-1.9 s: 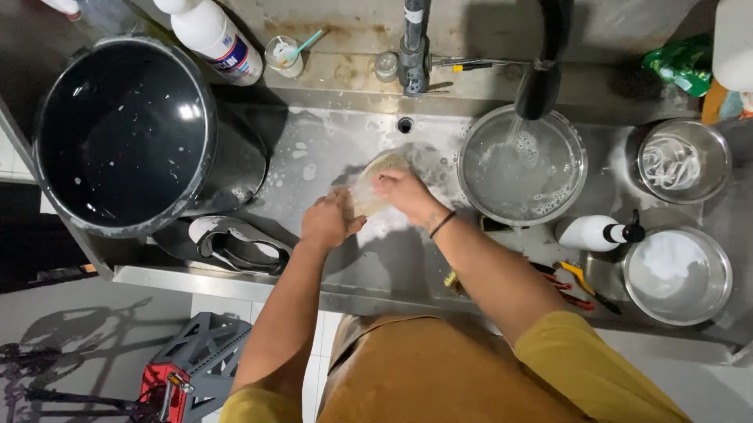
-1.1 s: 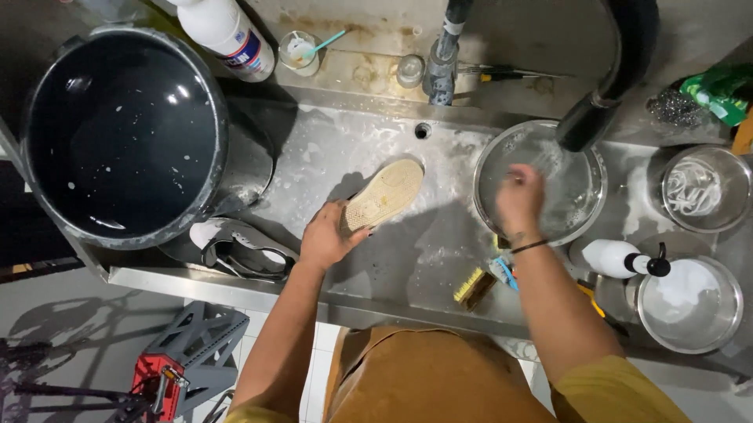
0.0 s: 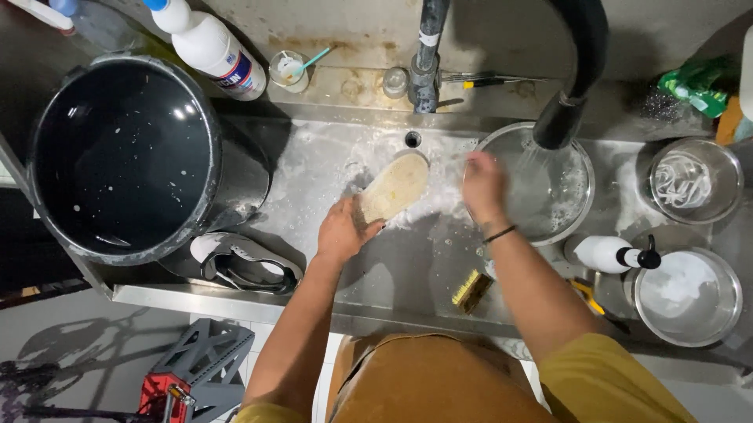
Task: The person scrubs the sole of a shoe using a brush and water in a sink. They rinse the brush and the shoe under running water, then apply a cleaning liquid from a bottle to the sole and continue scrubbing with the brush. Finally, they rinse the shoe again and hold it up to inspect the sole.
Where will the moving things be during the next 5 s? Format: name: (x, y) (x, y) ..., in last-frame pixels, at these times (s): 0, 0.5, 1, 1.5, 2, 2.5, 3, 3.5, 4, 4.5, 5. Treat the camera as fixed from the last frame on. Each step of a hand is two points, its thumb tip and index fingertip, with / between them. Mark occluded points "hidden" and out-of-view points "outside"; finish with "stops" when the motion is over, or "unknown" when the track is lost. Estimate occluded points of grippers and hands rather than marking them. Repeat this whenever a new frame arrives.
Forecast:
shoe with beige sole: (392, 189) (391, 190) (392, 191) (389, 188) (396, 204) (394, 209) (392, 212) (392, 211) (393, 212) (389, 218) (386, 212)
small black and yellow screwdriver: (480, 83) (480, 83) (480, 83) (470, 97) (518, 163) (515, 169) (411, 213) (405, 221) (404, 221) (493, 183) (409, 198)
left hand: (382, 226)/(356, 200) (382, 224)/(359, 197) (383, 226)/(361, 199) (381, 227)/(358, 196) (379, 242)/(357, 210) (375, 245)/(355, 207) (379, 248)/(357, 211) (378, 248)/(357, 212) (379, 249)/(358, 214) (370, 258)/(349, 221) (370, 246)/(357, 208)
right hand: (469, 165)/(465, 159) (456, 152)/(452, 153) (438, 152)/(435, 155) (479, 116)/(480, 98) (519, 174)/(519, 166) (507, 166)/(516, 164) (404, 210)/(407, 208) (395, 219)/(398, 216) (396, 220)/(397, 218) (484, 174)/(486, 176) (405, 197)/(402, 203)

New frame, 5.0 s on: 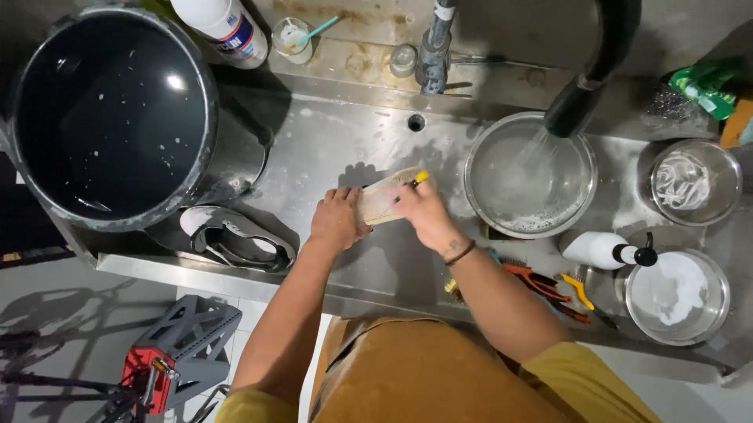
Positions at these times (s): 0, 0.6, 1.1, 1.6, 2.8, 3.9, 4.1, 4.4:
shoe with beige sole: (386, 197) (396, 198) (390, 204) (387, 204) (388, 203) (395, 193) (386, 208) (363, 207)
small black and yellow screwdriver: (412, 183) (449, 172) (432, 184) (423, 187) (456, 177) (429, 174) (416, 179) (529, 166)
left hand: (368, 230)/(357, 192) (364, 233)/(358, 194) (360, 234)/(357, 194) (361, 233)/(359, 194) (385, 224)/(378, 188) (409, 224)/(363, 186) (393, 207)/(364, 163) (346, 190)/(333, 174)
right hand: (407, 183)/(403, 189) (444, 170)/(438, 174) (417, 184)/(418, 183) (407, 187)/(409, 186) (448, 177)/(449, 186) (412, 181)/(419, 171) (403, 182)/(404, 169) (523, 163)/(516, 169)

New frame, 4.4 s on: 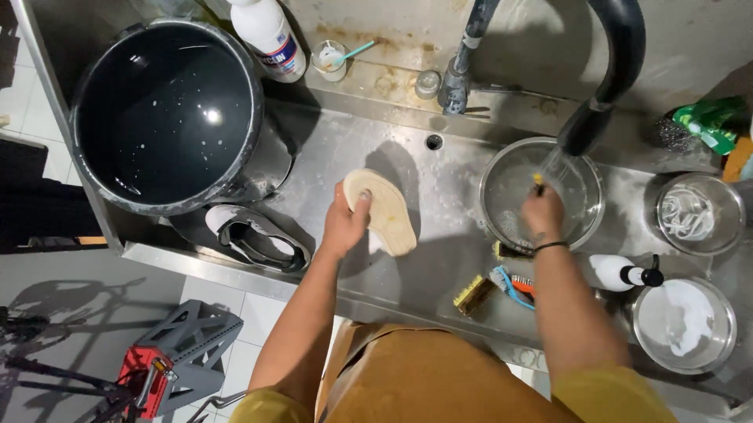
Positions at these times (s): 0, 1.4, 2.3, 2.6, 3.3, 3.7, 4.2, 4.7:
shoe with beige sole: (381, 211) (388, 204) (372, 202) (376, 203) (374, 216) (386, 201) (380, 206) (414, 210)
small black and yellow screwdriver: (539, 187) (521, 126) (524, 107) stops
white pump bottle with black top: (616, 273) (616, 273) (616, 273) (616, 273) (616, 276) (628, 292) (598, 298) (452, 252)
left hand: (367, 194)/(355, 179) (382, 204)/(367, 168) (326, 179)/(332, 168) (316, 183)/(323, 165) (313, 196)/(319, 173) (342, 180)/(342, 159) (338, 172)/(339, 154) (388, 177)/(383, 161)
right hand: (532, 185)/(526, 190) (515, 127)/(508, 135) (561, 263)/(558, 252) (631, 282)/(695, 260) (631, 275)/(690, 261) (669, 298)/(737, 295) (632, 292)/(683, 285) (444, 232)/(445, 201)

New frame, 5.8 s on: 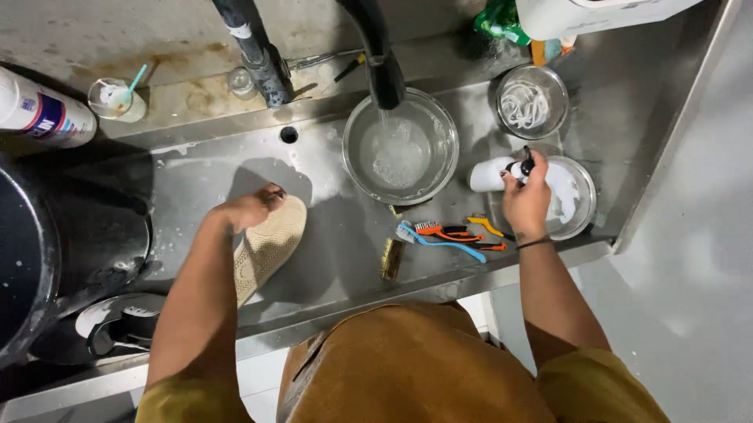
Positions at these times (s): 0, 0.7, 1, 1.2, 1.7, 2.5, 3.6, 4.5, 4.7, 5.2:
shoe with beige sole: (267, 248) (272, 226) (275, 225) (280, 223) (273, 236) (274, 233) (275, 233) (277, 232) (278, 237) (271, 225)
orange and black scrub brush: (440, 230) (437, 228) (437, 228) (441, 229) (390, 152) (270, 217) (257, 227) (263, 233) (264, 211) (285, 183)
left hand: (278, 191)/(280, 193) (292, 210)/(269, 193) (274, 266)/(244, 224) (276, 267)/(249, 237) (276, 280)/(245, 248) (286, 270)/(256, 249) (289, 266)/(256, 251) (287, 265)/(253, 250) (290, 265)/(255, 250) (282, 267)/(251, 252)
right hand: (505, 173)/(533, 154) (445, 241)/(447, 229) (447, 236)/(446, 227) (456, 235)/(456, 225) (387, 148)/(392, 159) (273, 214)/(290, 217) (258, 224)/(278, 233) (266, 230)/(288, 233) (267, 217)/(288, 222) (290, 193)/(307, 206)

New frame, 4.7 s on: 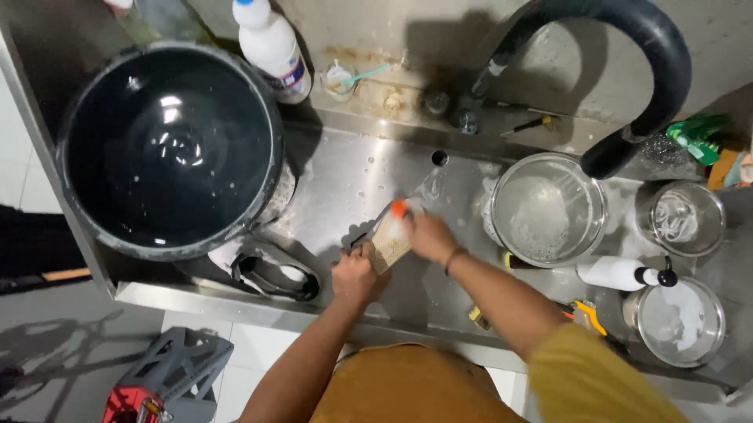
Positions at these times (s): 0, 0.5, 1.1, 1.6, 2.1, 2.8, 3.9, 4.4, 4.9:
orange and black scrub brush: (405, 213) (429, 196) (428, 206) (432, 210) (405, 225) (405, 194) (429, 201) (413, 233) (402, 221)
right hand: (405, 219)/(415, 231) (429, 206)/(434, 223) (425, 219)/(433, 235) (425, 229)/(432, 244) (409, 223)/(420, 237) (401, 206)/(409, 220) (424, 215)/(433, 232) (417, 233)/(427, 248) (407, 220)/(414, 231)

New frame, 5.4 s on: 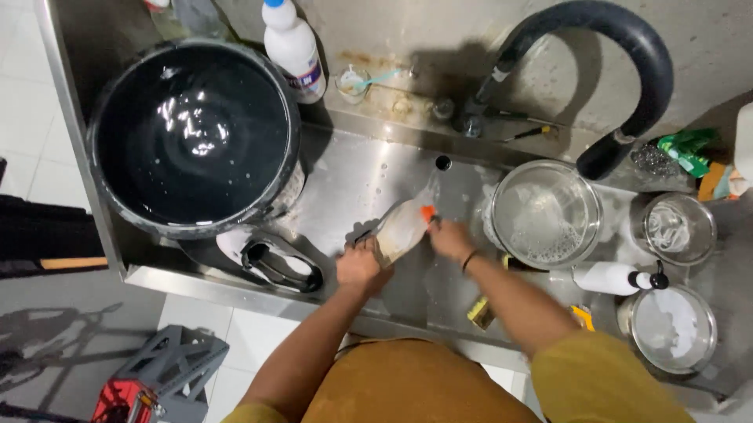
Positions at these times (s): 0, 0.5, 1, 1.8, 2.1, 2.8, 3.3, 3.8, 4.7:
orange and black scrub brush: (433, 217) (436, 219) (407, 229) (403, 233) (403, 249) (406, 232) (401, 229) (389, 230) (406, 243)
left hand: (386, 260)/(371, 242) (387, 261)/(370, 241) (391, 267)/(368, 243) (394, 267)/(366, 249) (395, 271)/(367, 250) (389, 282)/(371, 247) (385, 276)/(369, 239) (379, 273)/(365, 235) (391, 279)/(374, 240)
right hand: (429, 225)/(437, 239) (423, 234)/(430, 249) (409, 230)/(417, 238) (405, 233)/(412, 249) (408, 252)/(415, 264) (404, 240)/(414, 247) (402, 238)/(411, 246) (400, 233)/(409, 244) (413, 251)/(426, 265)

